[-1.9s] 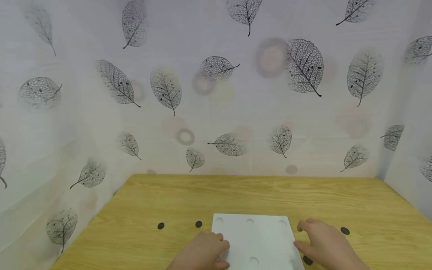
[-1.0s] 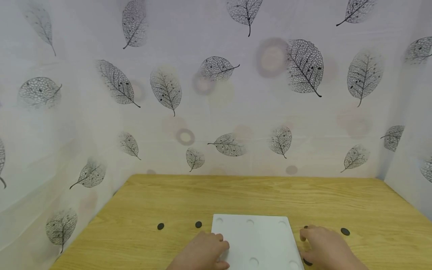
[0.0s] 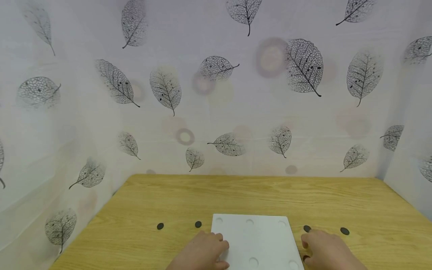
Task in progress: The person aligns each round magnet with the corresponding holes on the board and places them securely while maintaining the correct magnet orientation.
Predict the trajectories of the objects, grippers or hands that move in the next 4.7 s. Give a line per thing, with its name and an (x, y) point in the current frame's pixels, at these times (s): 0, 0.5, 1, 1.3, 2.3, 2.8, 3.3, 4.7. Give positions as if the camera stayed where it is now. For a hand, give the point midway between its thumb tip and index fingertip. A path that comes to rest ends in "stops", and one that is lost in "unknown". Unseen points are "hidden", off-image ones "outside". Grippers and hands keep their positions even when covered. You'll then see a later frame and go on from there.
round black magnet: (306, 258) (306, 258) (308, 262) (309, 265) (311, 268) (309, 260) (306, 258) (292, 251)
right hand: (309, 260) (307, 264) (306, 266) (310, 269) outside (309, 265) (308, 262) (295, 256)

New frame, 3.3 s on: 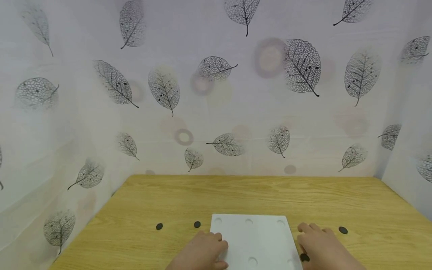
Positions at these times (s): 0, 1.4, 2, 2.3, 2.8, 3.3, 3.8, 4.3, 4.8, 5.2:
round black magnet: (304, 257) (290, 250) (289, 256) (290, 258) (290, 260) stops
right hand: (307, 262) (294, 255) (296, 260) (296, 261) (294, 263) stops

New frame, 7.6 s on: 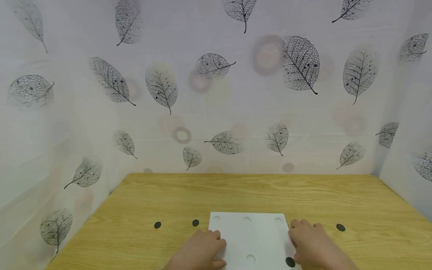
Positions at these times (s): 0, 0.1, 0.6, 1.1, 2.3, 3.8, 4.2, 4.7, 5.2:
right hand: (299, 254) (300, 253) (301, 250) (301, 246) (308, 241) (310, 236) (309, 231) (307, 228) (307, 227)

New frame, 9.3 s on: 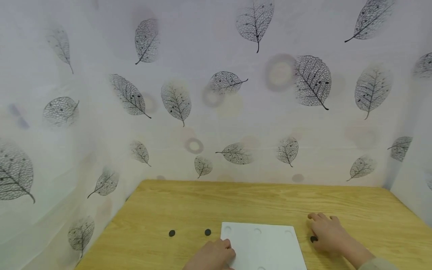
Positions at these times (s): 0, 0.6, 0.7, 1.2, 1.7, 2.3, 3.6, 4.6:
round black magnet: (314, 239) (309, 234) (307, 233) (303, 232) (296, 230) (292, 228) (288, 230) (287, 232)
right hand: (318, 242) (313, 238) (312, 237) (307, 236) (299, 235) (295, 233) (291, 235) (290, 236)

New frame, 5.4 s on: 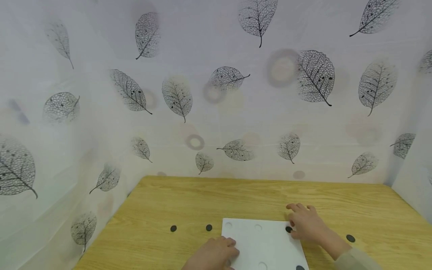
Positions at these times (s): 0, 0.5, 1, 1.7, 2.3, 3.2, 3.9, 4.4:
right hand: (294, 233) (305, 236) (313, 237) (322, 238) (329, 240) (345, 243) stops

